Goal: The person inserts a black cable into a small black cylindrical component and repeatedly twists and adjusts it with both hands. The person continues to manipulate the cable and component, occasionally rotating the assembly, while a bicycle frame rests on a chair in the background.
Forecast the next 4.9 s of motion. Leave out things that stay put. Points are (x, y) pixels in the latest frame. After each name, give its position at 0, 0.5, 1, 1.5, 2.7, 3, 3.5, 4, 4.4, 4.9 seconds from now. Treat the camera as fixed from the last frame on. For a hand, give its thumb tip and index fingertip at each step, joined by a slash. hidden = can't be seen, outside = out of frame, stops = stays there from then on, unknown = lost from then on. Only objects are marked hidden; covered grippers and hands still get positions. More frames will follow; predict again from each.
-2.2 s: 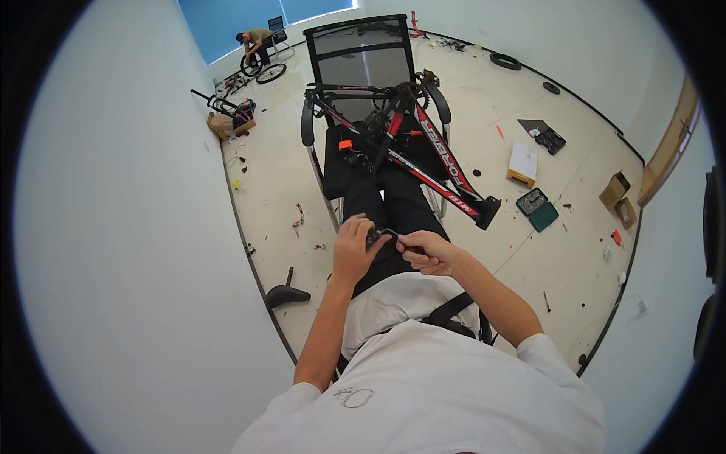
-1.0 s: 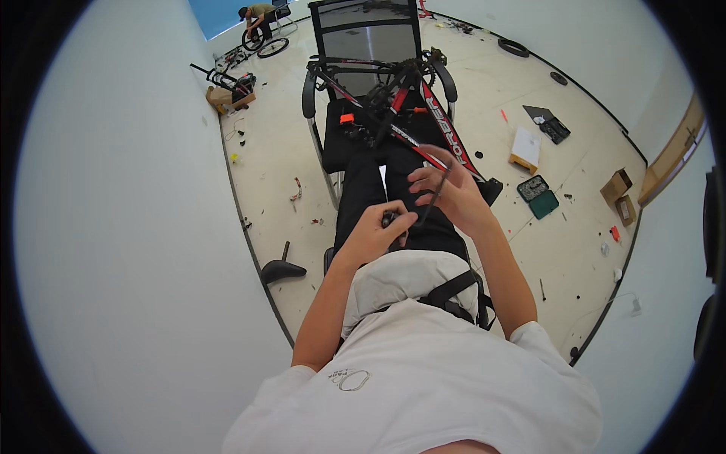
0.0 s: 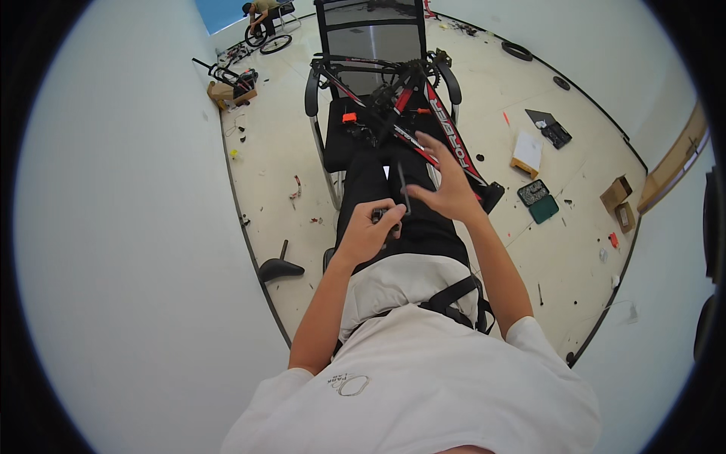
black L-shaped hex key: (404, 188) (391, 208) (402, 240) (409, 242) (407, 240) (425, 191) (396, 235) (395, 169) (413, 182) (396, 222)
left hand: (397, 206)/(396, 225) (379, 195)/(381, 215) (388, 198)/(391, 216) (396, 206)/(397, 222) (394, 203)/(398, 218) (408, 215)/(404, 232) (385, 196)/(388, 216) (388, 194)/(392, 217) (396, 200)/(395, 222) (384, 192)/(386, 213)
right hand: (407, 192)/(421, 139) (396, 223)/(408, 155) (392, 256)/(387, 165) (402, 247)/(399, 165) (399, 248)/(387, 178) (414, 172)/(418, 150) (405, 261)/(388, 243) (425, 206)/(397, 189) (429, 202)/(403, 180) (407, 222)/(394, 221)

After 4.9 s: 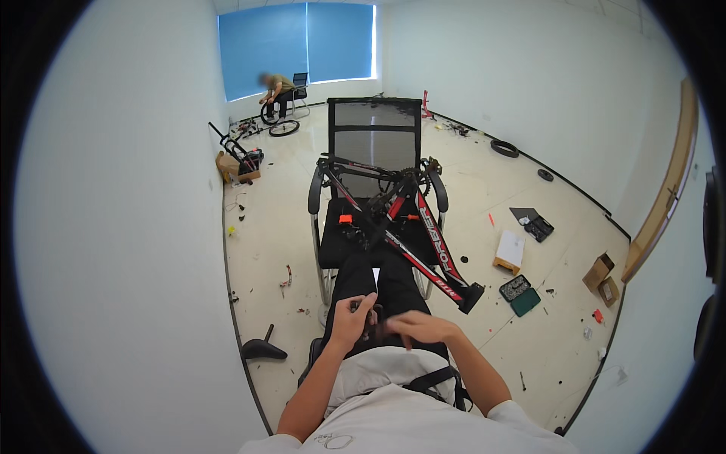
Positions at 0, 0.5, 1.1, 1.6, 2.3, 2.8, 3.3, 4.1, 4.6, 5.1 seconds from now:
small black bicycle component: (363, 310) (359, 306) (361, 307) (362, 305) (366, 313) (375, 309) (376, 309) (388, 323) (353, 313) (364, 312)
black L-shaped hex key: (382, 321) (391, 308) (380, 323) (388, 302) (396, 288) (393, 283) (408, 279) (388, 298) (375, 309) (382, 301)
left hand: (374, 294)/(374, 313) (375, 297)/(374, 316) (381, 297)/(378, 315) (374, 290)/(378, 311) (383, 304)/(381, 318) (390, 316)/(388, 315) (385, 310)/(381, 310) (387, 302)/(397, 317) (356, 288)/(361, 304) (377, 293)/(373, 315)
right hand: (392, 322)/(381, 320) (412, 315)/(380, 310) (402, 330)/(381, 329) (411, 313)/(375, 309) (396, 282)/(391, 291) (400, 277)/(393, 303) (411, 265)/(400, 297) (389, 294)/(397, 307) (384, 322)/(389, 293) (380, 317)/(392, 266)

